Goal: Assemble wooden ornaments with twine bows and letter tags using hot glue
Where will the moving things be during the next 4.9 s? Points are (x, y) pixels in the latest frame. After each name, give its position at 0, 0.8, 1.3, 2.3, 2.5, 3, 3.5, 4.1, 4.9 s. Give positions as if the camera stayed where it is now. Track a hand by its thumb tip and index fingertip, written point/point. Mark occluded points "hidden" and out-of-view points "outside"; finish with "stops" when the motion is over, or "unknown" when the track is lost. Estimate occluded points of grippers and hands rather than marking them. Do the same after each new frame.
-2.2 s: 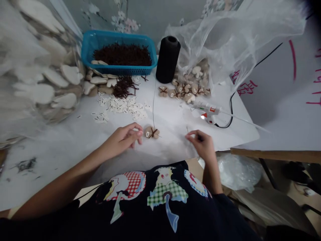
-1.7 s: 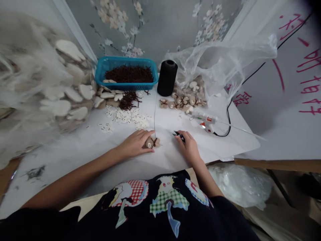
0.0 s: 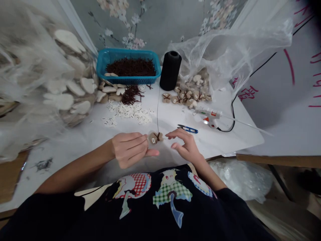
left hand: (150, 153)/(146, 153) (150, 150)/(145, 157) (153, 152)/(146, 157) (152, 161)/(148, 162) (152, 160)/(150, 163) (154, 162)/(149, 160) (155, 164)/(149, 161) (159, 163)/(148, 164) (160, 159)/(149, 159)
right hand: (170, 146)/(165, 138) (152, 170)/(152, 158) (155, 170)/(156, 162) (152, 177)/(153, 169) (152, 175)/(152, 169) (151, 174)/(151, 169) (152, 175)/(151, 170) (157, 175)/(155, 166) (162, 172)/(159, 152)

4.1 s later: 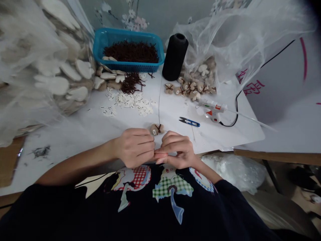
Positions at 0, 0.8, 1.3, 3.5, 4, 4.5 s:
tan ornament with bow and letter tag: (156, 129) (156, 129) (156, 129) (185, 104) hidden hidden
left hand: (159, 154)/(148, 154) (160, 150)/(149, 150) (144, 134)/(150, 133) unknown
right hand: (157, 165)/(156, 156) (163, 163)/(160, 143) (179, 139)/(172, 126) (187, 106)/(188, 97) (162, 73)/(155, 64) (121, 89)/(122, 86)

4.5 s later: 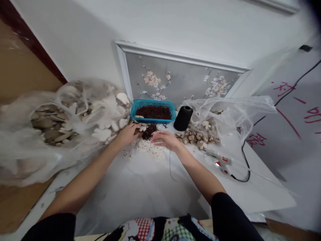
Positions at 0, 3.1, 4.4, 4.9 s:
left hand: (142, 133)/(142, 126) (151, 197)/(167, 205) (157, 204)/(173, 211) (159, 209)/(174, 215)

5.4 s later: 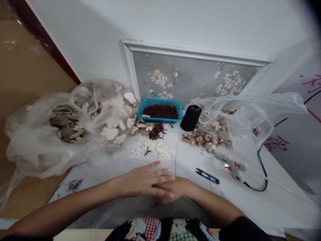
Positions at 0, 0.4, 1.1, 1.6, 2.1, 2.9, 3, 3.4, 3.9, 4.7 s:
plain tan and white ornament blank: hidden hidden (147, 132) (153, 139) (151, 143) (158, 138) (158, 137) (164, 155) (172, 163) (167, 177)
left hand: (156, 190)/(171, 194) (144, 135)/(139, 124) (145, 137)/(137, 123) (160, 155)/(158, 147) (159, 166)/(156, 163) (158, 176)/(150, 172) (157, 176)/(150, 171) (155, 178)/(153, 167) (115, 154)/(156, 145) (114, 182)/(159, 179)
right hand: (152, 208)/(140, 189) (165, 177)/(163, 153) (175, 163)/(174, 151) (175, 160)/(174, 149) (151, 149)/(148, 141) (159, 142)/(160, 139) (158, 142)/(161, 139) (165, 154)/(167, 157) (174, 163)/(174, 164) (169, 176)/(168, 174)

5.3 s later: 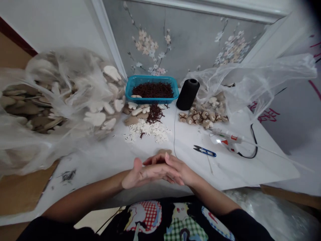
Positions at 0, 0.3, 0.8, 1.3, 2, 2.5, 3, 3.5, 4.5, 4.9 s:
plain tan and white ornament blank: (164, 153) (164, 153) (167, 154) (165, 153) (163, 154) (192, 144) (181, 131) (169, 152) (171, 148) (172, 169)
strand of black thread: (175, 135) (175, 135) (175, 135) (175, 135) (175, 135) (175, 135) hidden hidden (175, 132) (174, 127)
left hand: (135, 160)/(182, 180) (143, 161)/(186, 193) (151, 179)/(165, 156) (163, 181)/(168, 155) (148, 140)/(155, 134) (168, 91)/(181, 107) (180, 162)/(165, 163) (179, 175)/(163, 168) (155, 123)/(168, 133) (158, 127)/(176, 141)
right hand: (166, 152)/(152, 168) (166, 160)/(152, 173) (171, 161)/(167, 156) (168, 160)/(165, 157) (170, 158)/(166, 159) (198, 149)/(198, 152) (189, 135)/(189, 138) (177, 156)/(173, 160) (178, 151)/(178, 154) (182, 169)/(179, 172)

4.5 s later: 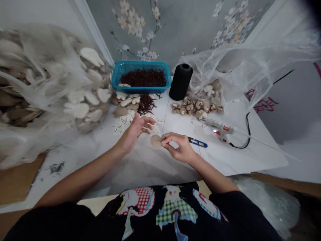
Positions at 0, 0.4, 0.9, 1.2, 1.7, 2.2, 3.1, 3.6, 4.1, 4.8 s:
plain tan and white ornament blank: (157, 141) (158, 162) (153, 132) (153, 133) (155, 136) (159, 127) (158, 139) (160, 136) (160, 136) (169, 123)
strand of black thread: (164, 125) (164, 119) hidden hidden hidden hidden hidden (167, 119) (166, 119) (169, 113)
left hand: (137, 115)/(155, 126) (144, 120)/(164, 134) (152, 160)/(159, 143) (158, 171)/(161, 145) (154, 149)/(162, 132) (142, 163)/(163, 145) (146, 138)/(166, 129) (166, 125)/(163, 133) (168, 128)/(158, 133) (161, 122)/(159, 133)
right hand: (164, 144)/(164, 147) (167, 162)/(164, 165) (159, 134)/(156, 136) (160, 135)/(157, 138) (163, 137)/(159, 140) (165, 130)/(163, 132) (165, 140)/(164, 142) (166, 138)/(165, 139) (166, 137)/(165, 139) (174, 127)/(173, 127)

